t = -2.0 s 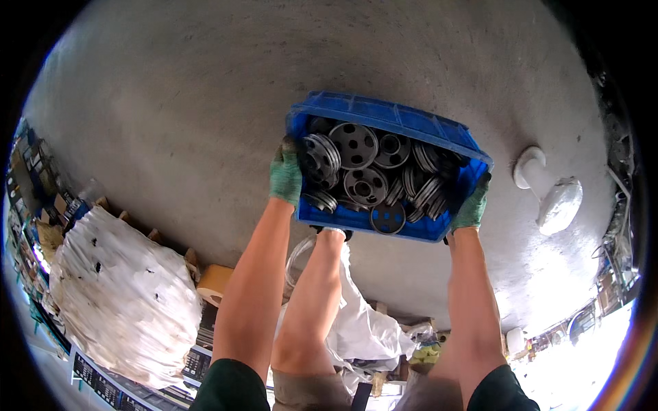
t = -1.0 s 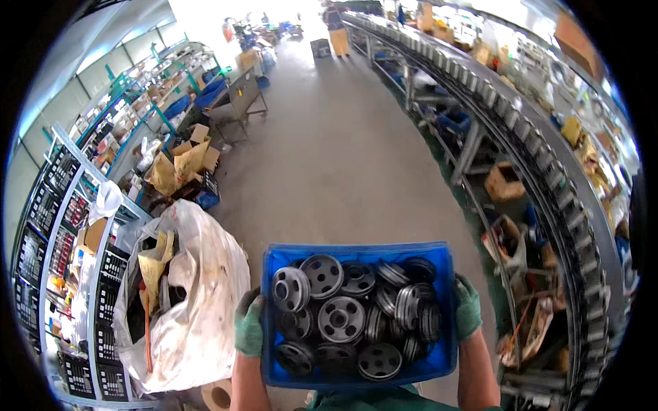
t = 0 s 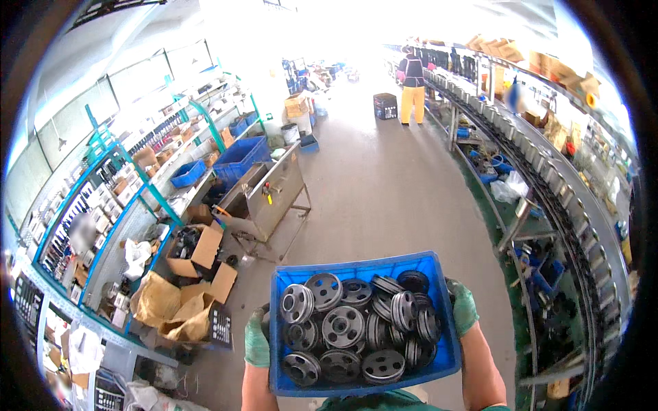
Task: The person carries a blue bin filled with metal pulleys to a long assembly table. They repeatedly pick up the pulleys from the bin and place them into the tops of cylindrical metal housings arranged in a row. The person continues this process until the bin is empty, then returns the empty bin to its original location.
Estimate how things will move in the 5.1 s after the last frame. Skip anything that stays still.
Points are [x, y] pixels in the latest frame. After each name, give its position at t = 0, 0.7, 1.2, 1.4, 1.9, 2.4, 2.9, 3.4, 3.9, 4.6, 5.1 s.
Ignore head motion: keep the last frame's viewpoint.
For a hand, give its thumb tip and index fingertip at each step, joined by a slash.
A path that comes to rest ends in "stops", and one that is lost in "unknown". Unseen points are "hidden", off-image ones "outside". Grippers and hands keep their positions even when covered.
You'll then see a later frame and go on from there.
blue plastic bin: [362, 325] [352, 129] [345, 98] [344, 90] [342, 79] [349, 71] [355, 66] [360, 63] [365, 62] stops
left hand: [257, 310]/[277, 305] [306, 118]/[314, 123] [314, 92]/[319, 98] [317, 84]/[322, 88] [317, 75]/[319, 78] [331, 67]/[333, 70] [340, 63]/[343, 66] [348, 59]/[350, 62] [355, 59]/[357, 61] [360, 58]/[361, 59] [361, 57]/[363, 58]
right hand: [451, 283]/[436, 278] [392, 115]/[387, 117] [371, 89]/[367, 92] [365, 82]/[361, 85] [357, 72]/[354, 74] [362, 66]/[360, 67] [366, 63]/[365, 64] [371, 61]/[370, 61] [375, 60]/[374, 60] stops

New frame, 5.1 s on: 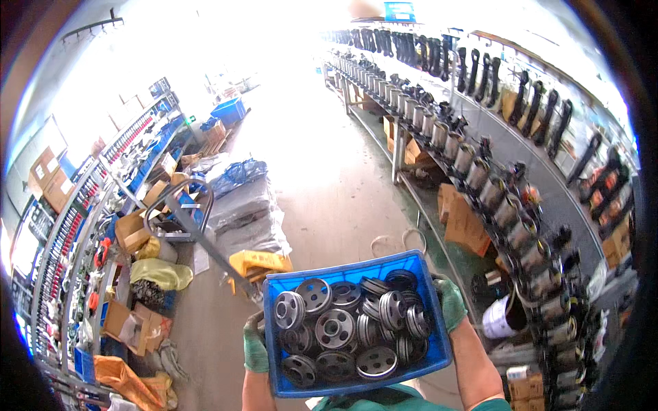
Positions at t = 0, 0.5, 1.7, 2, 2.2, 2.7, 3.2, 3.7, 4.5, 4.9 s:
blue plastic bin: [355, 325] [325, 160] [279, 99] [280, 102] [281, 113] [282, 118] [281, 106] stops
left hand: [252, 317]/[271, 310] [271, 159]/[279, 164] [256, 99]/[260, 103] [263, 99]/[269, 102] [267, 109]/[271, 114] [283, 109]/[283, 113] [275, 101]/[275, 104] [270, 106]/[271, 109] [273, 108]/[273, 111] [277, 113]/[280, 113]
right hand: [437, 282]/[424, 279] [371, 140]/[366, 142] [299, 92]/[299, 96] [303, 97]/[301, 102] [301, 109]/[298, 114] [293, 123]/[292, 127] [282, 112]/[285, 113] [283, 109]/[283, 108] [282, 104]/[285, 106] [285, 101]/[290, 103]

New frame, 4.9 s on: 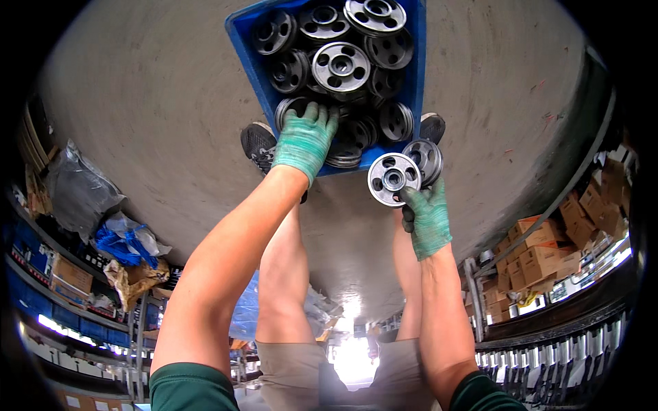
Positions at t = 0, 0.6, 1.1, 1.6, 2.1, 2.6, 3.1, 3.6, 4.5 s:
metal pulley: [422, 161] [436, 156] [496, 184] [551, 278] [617, 290] hidden hidden hidden hidden
metal pulley: [394, 179] [407, 170] [466, 193] [531, 287] [604, 296] hidden hidden hidden hidden
metal pulley: [295, 113] [288, 123] [283, 219] outside hidden hidden hidden hidden hidden
left hand: [320, 131]/[332, 108] [315, 137]/[329, 115] [270, 189]/[256, 141] [158, 339]/[147, 325] unknown
right hand: [403, 187]/[418, 169] [412, 182]/[425, 165] [469, 203]/[473, 185] [535, 283]/[539, 271] [608, 296]/[607, 283] unknown

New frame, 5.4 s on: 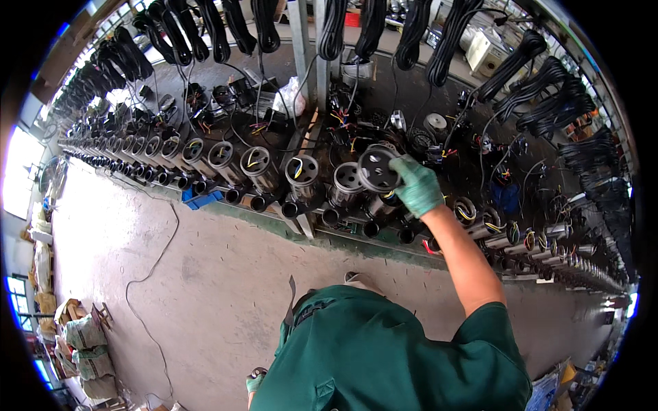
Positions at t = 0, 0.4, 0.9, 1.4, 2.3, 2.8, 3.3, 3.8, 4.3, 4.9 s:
metal pulley: [378, 169] [397, 181] [402, 183] [402, 183] [402, 183] [402, 183] [402, 183] [402, 183] [402, 183] hidden
metal pulley: [379, 177] [385, 202] [440, 194] [442, 194] [442, 194] [442, 194] [442, 194] [442, 194] [442, 194] hidden
metal pulley: [258, 373] [251, 364] [243, 351] [280, 252] [464, 206] [468, 203] [468, 203] [468, 203] [468, 203] hidden
metal pulley: hidden hidden hidden [269, 274] [444, 263] [517, 234] [516, 199] [493, 214] [511, 221] hidden
metal pulley: hidden hidden [251, 361] [277, 294] [470, 264] [520, 255] [540, 235] [520, 229] [521, 232] hidden
left hand: [259, 371]/[254, 370] [252, 363]/[247, 362] [242, 347]/[240, 347] [272, 275]/[273, 242] [443, 256]/[441, 218] [505, 243]/[520, 214] [517, 205]/[517, 196] [496, 236]/[495, 228] [506, 255]/[510, 250] [467, 288]/[465, 288]
right hand: [394, 183]/[391, 166] [400, 213]/[397, 198] [445, 209]/[451, 194] [403, 229]/[399, 212] [467, 221]/[466, 214] [511, 246]/[495, 232] [530, 250]/[534, 241] [509, 251]/[509, 242] [474, 345]/[474, 340] [458, 398]/[455, 398]

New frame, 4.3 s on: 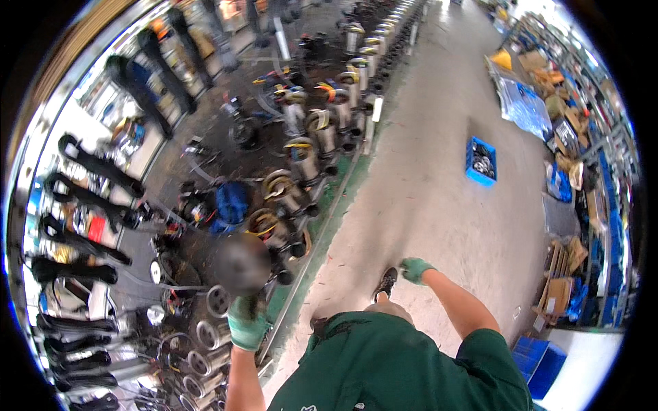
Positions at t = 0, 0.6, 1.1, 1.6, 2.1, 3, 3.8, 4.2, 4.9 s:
metal pulley: hidden hidden hidden [486, 158] [484, 162] [501, 159] [494, 178] [505, 172] [497, 128]
metal pulley: hidden hidden hidden hidden hidden [502, 161] [496, 180] [506, 174] [493, 122]
bunch of metal pulleys: hidden hidden hidden hidden hidden [475, 159] [473, 163] [480, 157] [481, 181]
left hand: [262, 299]/[258, 289] [336, 266]/[335, 269] [443, 141]/[440, 142] [469, 152]/[468, 147] [472, 161]/[477, 160] [477, 163]/[478, 161] [474, 169]/[475, 165] [479, 158]/[479, 156] [486, 176]/[479, 180]
right hand: [406, 275]/[403, 267] [479, 268]/[479, 267] [517, 220]/[516, 220] [493, 168]/[491, 168] [484, 163]/[480, 160] [502, 162]/[505, 164] [495, 180]/[498, 182] [508, 173]/[509, 178] [500, 130]/[495, 123]

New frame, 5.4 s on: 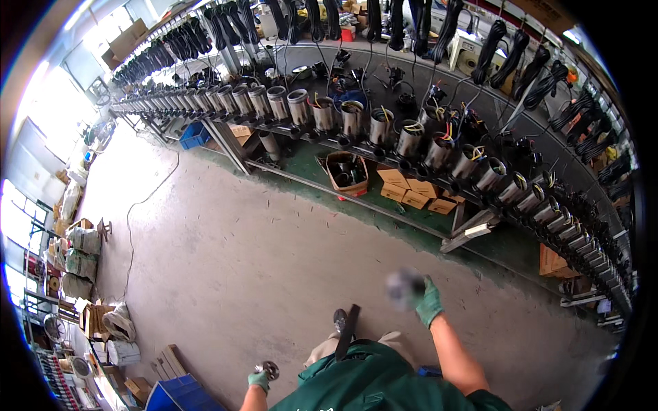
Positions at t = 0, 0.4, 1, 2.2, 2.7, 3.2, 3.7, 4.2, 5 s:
metal pulley: [402, 292] [344, 165] [319, 102] stops
metal pulley: hidden [351, 157] [319, 91] [351, 90] [348, 105] [347, 100] stops
metal pulley: [409, 282] [350, 147] [330, 89] [363, 86] [362, 101] [363, 99] [374, 94] [385, 116] [388, 90]
bunch of metal pulleys: [267, 371] [264, 364] [254, 319] [234, 252] [234, 245] [235, 246] [236, 243] [238, 207] [384, 111]
left hand: [267, 369]/[268, 371] [263, 360]/[264, 362] [261, 308]/[261, 312] [239, 252]/[238, 254] [237, 247]/[237, 249] [237, 247]/[236, 249] [236, 244]/[235, 245] [236, 209]/[233, 208] [369, 92]/[384, 110]
right hand: [424, 275]/[410, 272] [348, 167]/[356, 155] [324, 111]/[321, 99] [358, 100]/[357, 98] [355, 116]/[346, 115] [355, 110]/[348, 103] [371, 105]/[367, 98] [379, 129]/[383, 119] [394, 127]/[388, 121]

